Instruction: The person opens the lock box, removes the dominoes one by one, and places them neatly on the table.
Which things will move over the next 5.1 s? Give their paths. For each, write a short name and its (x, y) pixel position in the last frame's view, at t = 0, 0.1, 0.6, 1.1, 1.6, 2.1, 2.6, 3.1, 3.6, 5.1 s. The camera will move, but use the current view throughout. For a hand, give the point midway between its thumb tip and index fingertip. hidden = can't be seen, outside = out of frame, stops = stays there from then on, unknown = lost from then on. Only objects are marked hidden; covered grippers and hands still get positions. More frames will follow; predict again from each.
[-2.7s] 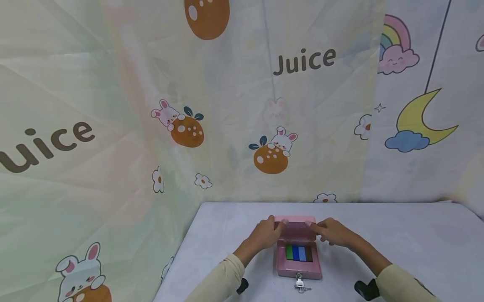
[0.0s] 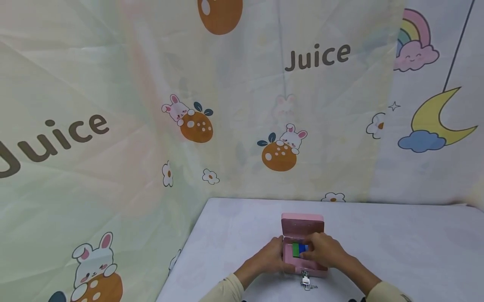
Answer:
green domino: (296, 249) (296, 249) (295, 250) (295, 249) (292, 251) (289, 253) stops
right hand: (304, 255) (303, 255) (298, 256) (297, 254) (295, 257) (291, 258) stops

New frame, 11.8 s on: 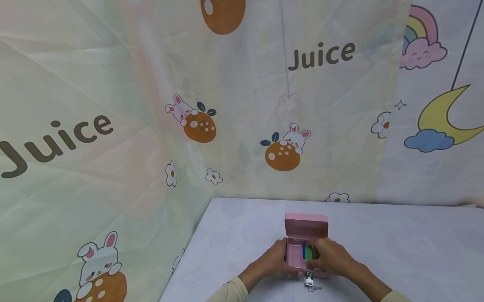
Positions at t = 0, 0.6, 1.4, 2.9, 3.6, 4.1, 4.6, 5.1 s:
green domino: (309, 253) (313, 252) (318, 252) (326, 252) (332, 255) (336, 257) (337, 260) (338, 264)
right hand: (309, 261) (313, 261) (318, 259) (326, 259) (333, 262) (336, 264) (339, 267) (339, 270)

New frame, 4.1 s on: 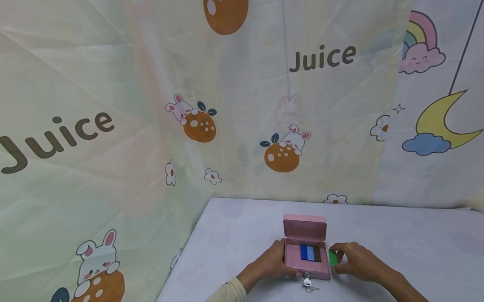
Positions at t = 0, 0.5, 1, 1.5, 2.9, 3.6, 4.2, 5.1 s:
right hand: (333, 265) (336, 268) (336, 271) (334, 272) (334, 273) (333, 266) (322, 261) (306, 259)

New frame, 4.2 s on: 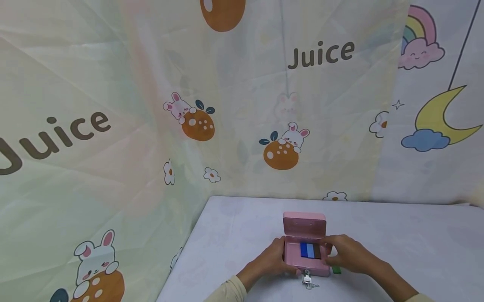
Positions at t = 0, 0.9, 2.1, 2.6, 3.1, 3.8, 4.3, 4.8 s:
dark blue domino: (304, 250) (304, 250) (303, 251) (298, 253) (292, 253) stops
right hand: (322, 258) (306, 257) (305, 256) (300, 259) (295, 257) (292, 259) stops

